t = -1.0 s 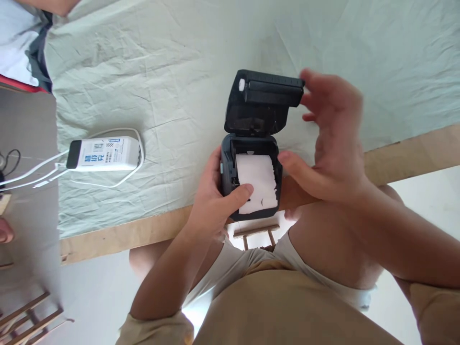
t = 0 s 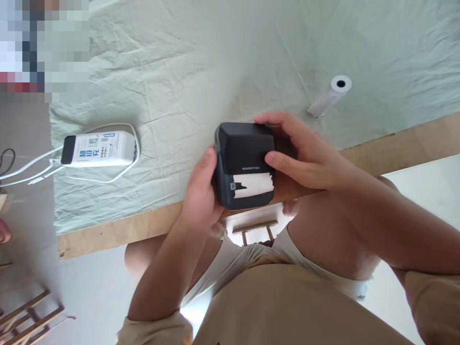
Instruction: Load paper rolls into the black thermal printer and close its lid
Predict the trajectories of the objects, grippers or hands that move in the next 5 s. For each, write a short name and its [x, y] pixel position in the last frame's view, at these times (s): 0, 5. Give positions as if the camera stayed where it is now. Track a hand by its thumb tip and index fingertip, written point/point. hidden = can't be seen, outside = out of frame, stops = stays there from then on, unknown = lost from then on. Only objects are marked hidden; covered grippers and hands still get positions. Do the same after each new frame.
left hand: [217, 137]/[236, 150] [252, 177]/[234, 143]
right hand: [262, 156]/[251, 127] [303, 147]/[294, 156]

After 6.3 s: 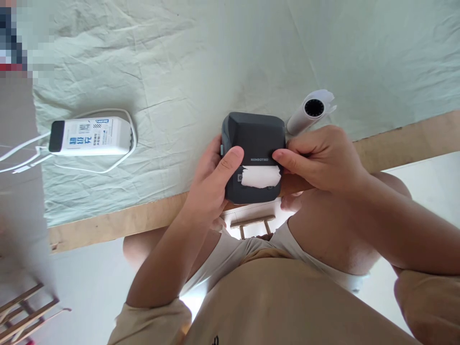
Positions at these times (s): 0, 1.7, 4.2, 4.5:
white paper roll with narrow core: hidden [435, 31] [354, 83] [354, 83]
left hand: [249, 135]/[247, 140] [234, 130]/[243, 145] [245, 138]/[244, 136] [244, 138]/[245, 136]
right hand: [266, 154]/[311, 169] [389, 45]/[388, 22] [298, 132]/[300, 92] [292, 137]/[288, 101]

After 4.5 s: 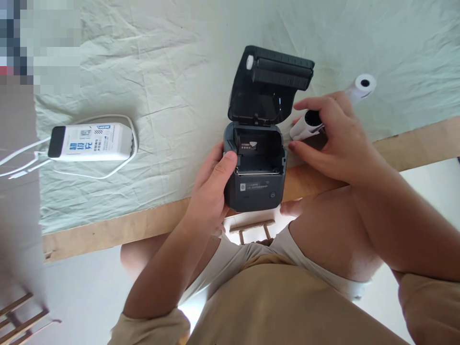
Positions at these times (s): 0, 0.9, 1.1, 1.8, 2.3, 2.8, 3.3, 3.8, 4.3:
thin paper roll with wide black core: [306, 125] [260, 141] [257, 151] [260, 161] hidden hidden hidden hidden hidden
left hand: [246, 147]/[246, 144] [250, 146]/[244, 139] [250, 147]/[244, 142] [257, 178]/[242, 145] [261, 173]/[241, 146] [254, 152]/[244, 146] [252, 153]/[246, 147] [249, 151]/[245, 148] [228, 136]/[238, 150]
right hand: [292, 143]/[287, 109] [270, 147]/[264, 151] [277, 148]/[269, 162] [297, 139]/[317, 71] [270, 160]/[259, 127] [266, 164]/[255, 127] stops

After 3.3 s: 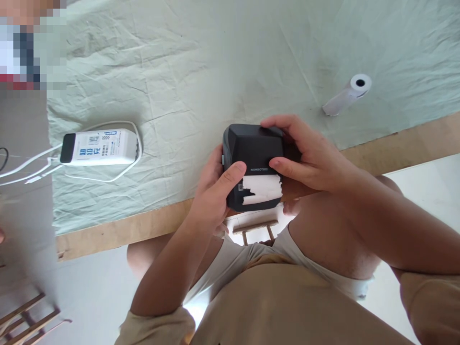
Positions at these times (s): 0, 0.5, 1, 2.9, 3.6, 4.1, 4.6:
thin paper roll with wide black core: hidden hidden hidden [360, 90] [300, 123] stops
white paper roll with narrow core: [347, 95] [347, 95] [347, 95] [347, 95] [347, 95] [341, 92] [271, 139]
left hand: [250, 154]/[245, 148] [247, 152]/[245, 149] [227, 139]/[238, 151] [244, 146]/[242, 146] [242, 148]/[241, 143] [244, 147]/[243, 147] [246, 143]/[245, 143]
right hand: [265, 162]/[253, 131] [265, 162]/[254, 131] [267, 163]/[255, 132] [339, 81]/[320, 86] [325, 110]/[336, 82] [331, 100]/[331, 64] [264, 145]/[259, 142]

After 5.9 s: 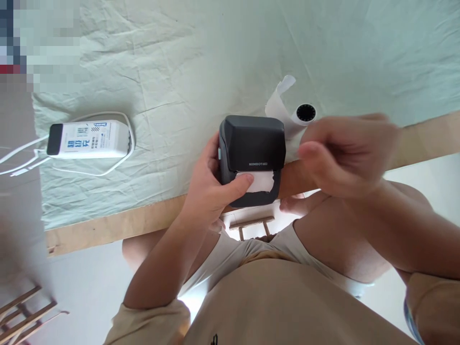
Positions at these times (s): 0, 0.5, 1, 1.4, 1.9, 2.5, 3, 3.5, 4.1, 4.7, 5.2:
white paper roll with narrow core: hidden hidden hidden [254, 172] [253, 151] [415, 32] [346, 89] [354, 80] stops
left hand: [263, 169]/[238, 134] [247, 145]/[242, 146] [224, 133]/[232, 148] [224, 134]/[228, 150] [225, 134]/[231, 146] [218, 130]/[234, 142] [220, 129]/[235, 145] [216, 128]/[238, 140] [222, 129]/[235, 147] [223, 133]/[231, 149] [222, 133]/[233, 147]

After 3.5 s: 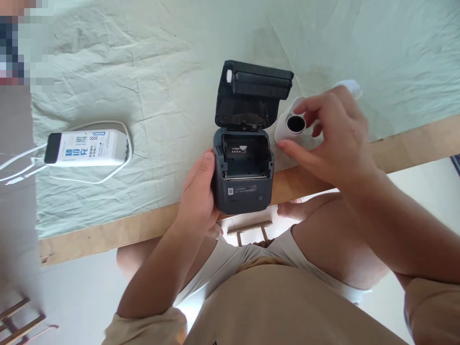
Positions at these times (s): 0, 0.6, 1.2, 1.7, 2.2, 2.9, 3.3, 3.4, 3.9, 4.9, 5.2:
thin paper roll with wide black core: [291, 128] [290, 128] [296, 126] [295, 125] [261, 143] [246, 165] hidden hidden hidden hidden [253, 164]
left hand: [212, 139]/[233, 150] [217, 140]/[230, 156] [218, 144]/[227, 159] [218, 143]/[229, 157] [234, 151]/[232, 153] [251, 179]/[226, 138] [252, 176]/[228, 140] [252, 176]/[229, 140] [234, 151]/[234, 154] [212, 144]/[225, 155] [210, 145]/[226, 151]
right hand: [280, 140]/[292, 119] [284, 141]/[273, 126] [282, 138]/[277, 108] [281, 140]/[275, 111] [265, 148]/[258, 144] [278, 173]/[274, 158] [278, 146]/[268, 109] [261, 157]/[253, 125] [251, 164]/[240, 134] [257, 176]/[252, 140] [269, 141]/[255, 138]

